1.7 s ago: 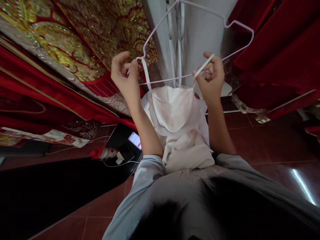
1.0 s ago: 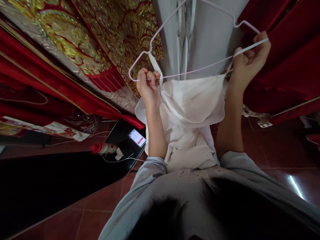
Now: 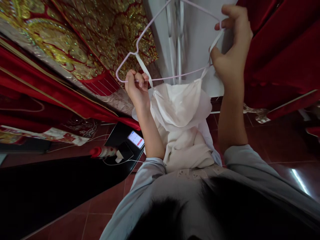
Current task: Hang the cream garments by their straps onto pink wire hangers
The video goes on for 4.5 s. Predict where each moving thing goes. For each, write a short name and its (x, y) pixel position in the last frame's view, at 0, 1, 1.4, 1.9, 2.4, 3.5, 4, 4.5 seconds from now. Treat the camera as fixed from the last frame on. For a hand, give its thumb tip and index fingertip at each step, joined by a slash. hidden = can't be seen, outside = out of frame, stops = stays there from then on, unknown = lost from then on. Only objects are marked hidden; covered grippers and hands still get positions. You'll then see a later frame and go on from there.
left hand: (126, 71)/(133, 74) (143, 72)/(143, 76) (152, 74)/(151, 77) (103, 74)/(115, 72) (118, 76)/(125, 72) (124, 68)/(130, 75) (127, 68)/(131, 74) (129, 68)/(135, 75)
right hand: (212, 56)/(220, 11) (166, 81)/(162, 77) (170, 80)/(169, 80) (174, 79)/(170, 79) (171, 80)/(168, 79) (218, 51)/(220, 23) (239, 55)/(268, 31) (200, 69)/(209, 53)

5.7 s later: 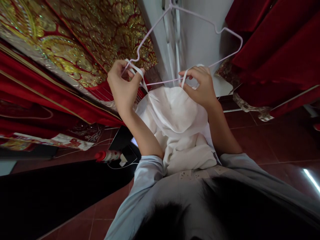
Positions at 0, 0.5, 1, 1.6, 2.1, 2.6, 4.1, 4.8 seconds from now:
cream garment with thin straps: (179, 129) (179, 128) (181, 129) (181, 128) (183, 123) (181, 126) (177, 128) (177, 129)
left hand: (141, 69)/(135, 69) (132, 68)/(133, 71) (122, 79)/(125, 78) (117, 77)/(127, 79) (111, 71)/(120, 76) (111, 68)/(121, 77) (140, 86)/(149, 85) (129, 82)/(135, 82)
right hand: (178, 84)/(177, 79) (179, 84)/(178, 80) (179, 85)/(176, 80) (204, 67)/(206, 58) (226, 47)/(230, 37) (201, 49)/(206, 40) (170, 88)/(167, 84) (170, 90)/(164, 84)

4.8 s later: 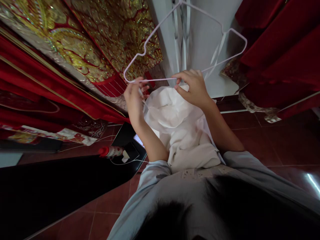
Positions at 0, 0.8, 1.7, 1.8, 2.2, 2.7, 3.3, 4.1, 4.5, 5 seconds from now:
pink wire hanger: (183, 46) (183, 44) (181, 46) (182, 45) (185, 43) (185, 45) (187, 44) (192, 43) stops
cream garment with thin straps: (181, 127) (182, 125) (182, 123) (182, 124) (184, 119) (185, 118) (185, 123) (182, 125) stops
left hand: (134, 78)/(140, 77) (130, 79)/(132, 79) (128, 75)/(131, 78) (128, 74)/(132, 79) (131, 75)/(133, 80) (130, 76)/(132, 80) (131, 81)/(133, 81) (123, 93)/(124, 80) (141, 77)/(135, 73) (156, 60)/(148, 55)
right hand: (176, 87)/(170, 81) (176, 87)/(169, 82) (209, 58)/(204, 58) (211, 56)/(205, 55) (230, 40)/(253, 3) (223, 53)/(244, 13) (208, 52)/(219, 30) (186, 69)/(196, 53) (186, 70)/(195, 54) (184, 71)/(193, 56)

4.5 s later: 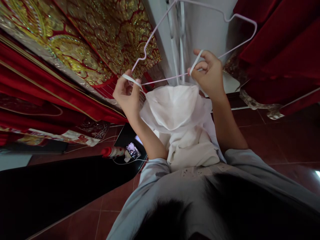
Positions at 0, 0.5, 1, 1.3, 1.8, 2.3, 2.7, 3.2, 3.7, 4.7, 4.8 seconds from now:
pink wire hanger: (187, 43) (188, 42) (187, 42) (182, 47) (180, 53) (182, 53) (183, 48) (178, 45) (173, 44) (175, 45) (177, 45)
cream garment with thin straps: (180, 125) (182, 126) (185, 124) (188, 117) (187, 119) (185, 121) (183, 122) (180, 120) (182, 123) (187, 122) (185, 124)
left hand: (138, 79)/(132, 75) (152, 62)/(144, 57) (135, 76)/(141, 73) (130, 75)/(134, 74) (129, 75)/(133, 74) (131, 76)/(135, 72) (135, 76)/(140, 79) (96, 67)/(108, 57) (133, 70)/(140, 75) (134, 73)/(142, 79) (136, 73)/(143, 79)
right hand: (183, 70)/(192, 53) (181, 71)/(190, 55) (181, 71)/(190, 55) (251, 34)/(263, 26) unknown

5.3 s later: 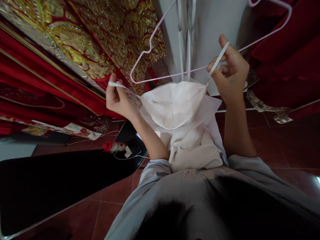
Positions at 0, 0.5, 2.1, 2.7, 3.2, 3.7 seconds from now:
pink wire hanger: (202, 33) (204, 32) (191, 39) (193, 39) (187, 36) (191, 38)
right hand: (205, 68)/(216, 41) (203, 71)/(216, 46) (184, 85)/(177, 78) (185, 84)/(179, 79) (241, 57)/(255, 35) unknown

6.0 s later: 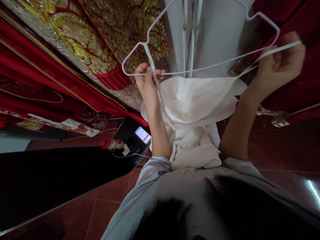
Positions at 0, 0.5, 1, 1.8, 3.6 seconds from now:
pink wire hanger: (199, 35) (195, 35) (198, 36) (195, 38) (191, 36)
cream garment with thin straps: (192, 119) (189, 120) (188, 121) stops
left hand: (147, 59)/(146, 66) (146, 69)/(142, 67) (147, 65)/(145, 68) (148, 73)/(146, 76) (144, 61)/(152, 74)
right hand: (264, 53)/(281, 39) (229, 50)/(244, 23) unknown

